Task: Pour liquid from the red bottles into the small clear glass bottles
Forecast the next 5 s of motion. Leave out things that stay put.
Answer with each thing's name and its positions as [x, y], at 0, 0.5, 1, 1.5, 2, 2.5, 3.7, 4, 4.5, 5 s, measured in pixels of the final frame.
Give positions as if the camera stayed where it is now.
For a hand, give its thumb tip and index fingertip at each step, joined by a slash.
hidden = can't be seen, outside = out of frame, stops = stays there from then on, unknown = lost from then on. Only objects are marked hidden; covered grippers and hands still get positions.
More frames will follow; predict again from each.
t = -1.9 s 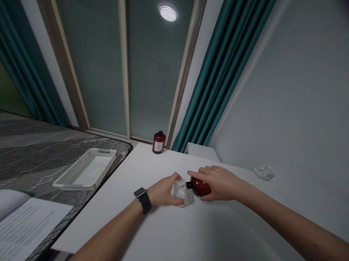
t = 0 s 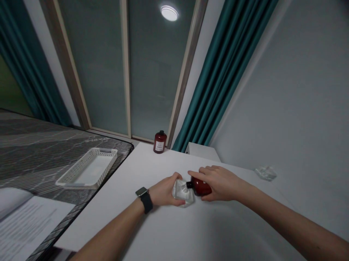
red bottle with white label: [202, 186] [200, 186] [199, 186] [199, 180] [202, 172] [204, 172] [193, 170] stops
left hand: [183, 204]/[182, 183] [184, 205]/[182, 184] [184, 205]/[181, 184] [183, 206]/[181, 184] [182, 205]/[180, 184] [180, 206]/[180, 184] [174, 198]/[178, 182] [175, 196]/[179, 181] [176, 194]/[181, 180] [175, 193]/[180, 180]
right hand: [202, 197]/[188, 173] [200, 197]/[187, 174] [199, 197]/[187, 174] [198, 193]/[188, 167] [198, 172]/[199, 152] [206, 164]/[203, 159] [193, 173]/[199, 158] [194, 178]/[201, 161] [192, 180]/[197, 163] [211, 177]/[204, 172]

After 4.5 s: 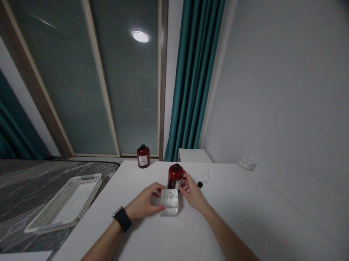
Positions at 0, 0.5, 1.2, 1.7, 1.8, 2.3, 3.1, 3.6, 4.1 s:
small black bottle cap: [200, 184] [200, 184] [198, 185] [197, 187] [193, 182] [192, 173] [176, 156] stops
left hand: [163, 207]/[167, 191] [163, 206]/[167, 191] [163, 202]/[167, 190] [164, 176]/[164, 170] [169, 174]/[168, 166] [177, 176]/[175, 166] [177, 173]/[175, 163] stops
right hand: [181, 188]/[183, 170] [198, 180]/[192, 177] [197, 186]/[195, 185] [190, 184]/[188, 185] [190, 182]/[188, 183] [193, 172]/[194, 173] [179, 159]/[175, 157] [180, 161]/[177, 160] [179, 164]/[177, 163]

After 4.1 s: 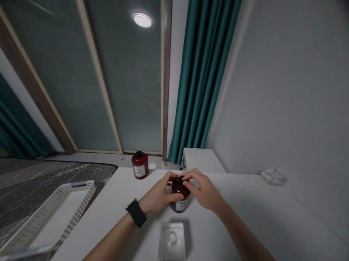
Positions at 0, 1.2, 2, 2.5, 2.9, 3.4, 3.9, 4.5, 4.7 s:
red bottle with white label: [180, 195] [180, 195] [180, 196] [180, 196] [180, 196] [181, 195] [166, 196] [112, 189] [109, 180]
small black bottle cap: [181, 179] [182, 180] [181, 181] [181, 181] [183, 181] [182, 181] [167, 182] [109, 175] [107, 167]
left hand: [183, 196]/[181, 180] [183, 198]/[181, 181] [183, 199]/[181, 182] [183, 198]/[182, 182] [183, 197]/[182, 182] [182, 197]/[182, 179] [167, 196]/[169, 178] [117, 186]/[119, 173] [114, 176]/[116, 165]
right hand: [186, 182]/[183, 183] [187, 184]/[178, 177] [184, 184]/[179, 178] [184, 183]/[178, 179] [185, 184]/[178, 180] [189, 181]/[185, 174] [174, 187]/[173, 181] [145, 169]/[145, 168] [145, 163]/[146, 157]

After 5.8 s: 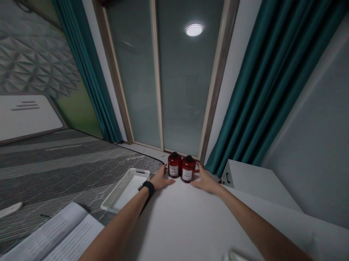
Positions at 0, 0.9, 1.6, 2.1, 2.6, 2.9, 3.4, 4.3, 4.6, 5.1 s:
white pump dispenser top: hidden hidden hidden [323, 256] [323, 256] [323, 256] [319, 258] outside outside outside
left hand: [176, 181]/[170, 164] [173, 178]/[170, 170] [167, 180]/[164, 180] [201, 196]/[200, 197] outside/[249, 244] outside/[249, 252] outside outside/[233, 260] outside/[234, 260] outside/[234, 260]
right hand: [189, 182]/[195, 161] [187, 182]/[189, 172] [198, 190]/[198, 174] [225, 206]/[220, 195] [262, 250]/[249, 227] outside/[266, 245] outside/[311, 240] outside/[294, 260] outside outside

